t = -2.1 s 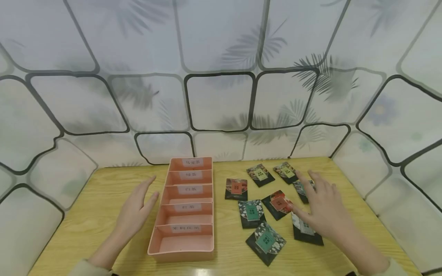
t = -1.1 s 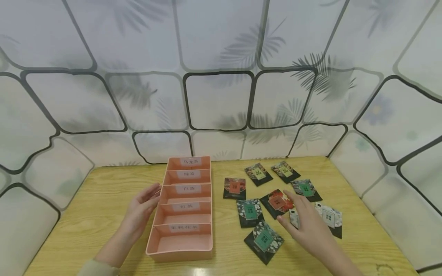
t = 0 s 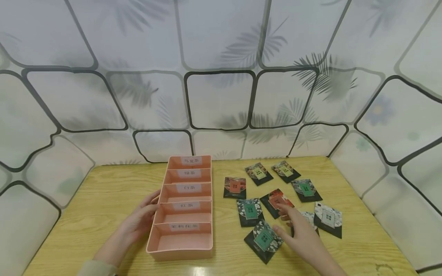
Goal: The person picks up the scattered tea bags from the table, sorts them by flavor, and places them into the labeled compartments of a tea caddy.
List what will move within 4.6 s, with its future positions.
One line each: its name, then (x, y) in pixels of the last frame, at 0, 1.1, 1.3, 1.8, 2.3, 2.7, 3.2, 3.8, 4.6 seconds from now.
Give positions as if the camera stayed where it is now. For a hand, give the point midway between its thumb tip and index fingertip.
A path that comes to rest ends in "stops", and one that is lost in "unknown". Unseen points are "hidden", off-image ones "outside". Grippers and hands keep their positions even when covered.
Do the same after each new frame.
teal and black tea bag: (264, 241) (264, 241) (264, 241) (264, 239) (264, 238) (266, 235) (267, 230) (268, 217) (259, 204)
right hand: (273, 213) (265, 228) (265, 232) (266, 233) (266, 231) (268, 226) (272, 218) (272, 204) (264, 193)

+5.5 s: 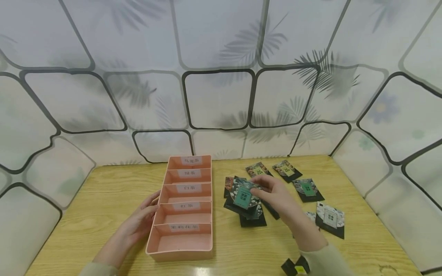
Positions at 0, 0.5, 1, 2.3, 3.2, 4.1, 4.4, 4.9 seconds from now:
teal and black tea bag: (242, 198) (234, 198) (225, 201) (196, 219) (196, 232) (196, 235) stops
right hand: (249, 186) (241, 186) (231, 188) (201, 207) (198, 222) (198, 225) (199, 222) (209, 204)

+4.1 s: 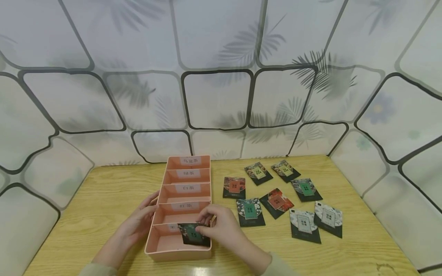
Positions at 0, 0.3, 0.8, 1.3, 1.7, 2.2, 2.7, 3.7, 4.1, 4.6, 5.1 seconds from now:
right hand: (197, 225) (198, 222) (208, 204) (224, 190) (237, 186) (247, 188) (251, 192) (251, 198) stops

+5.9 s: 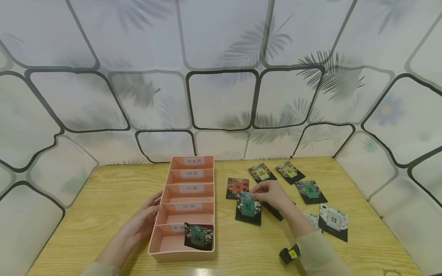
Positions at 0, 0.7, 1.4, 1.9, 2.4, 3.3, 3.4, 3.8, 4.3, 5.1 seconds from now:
teal and black tea bag: (249, 208) (231, 195) (197, 211) (185, 223) (181, 234) (183, 239) stops
right hand: (250, 194) (234, 180) (202, 195) (190, 209) (184, 222) (184, 229) (185, 229) (187, 226) (188, 220) (204, 195)

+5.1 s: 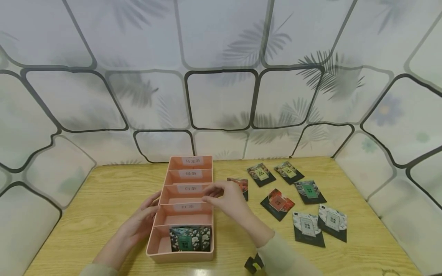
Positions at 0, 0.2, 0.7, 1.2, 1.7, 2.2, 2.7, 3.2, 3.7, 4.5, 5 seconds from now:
red and black tea bag: (240, 186) (240, 186) (240, 186) (240, 186) (240, 186) (235, 188) (233, 190) (234, 189) (235, 186) (229, 176) (224, 175)
right hand: (203, 195) (209, 188) (223, 178) (233, 177) (237, 179) (239, 180) (237, 183) (238, 181) (238, 176) (233, 166) (227, 164)

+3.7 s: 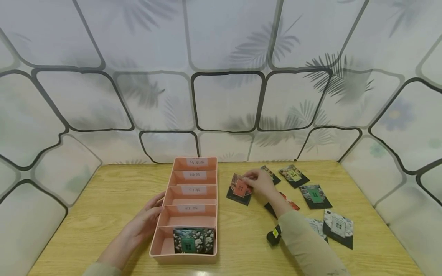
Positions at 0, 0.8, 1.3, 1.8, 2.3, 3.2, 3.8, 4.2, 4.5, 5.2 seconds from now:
red and black tea bag: (240, 189) (234, 179) (229, 178) (218, 183) (205, 196) (202, 207) (201, 212) stops
right hand: (243, 178) (237, 168) (232, 166) (221, 171) (207, 183) (203, 195) (202, 200) (202, 202) (202, 201) (206, 194)

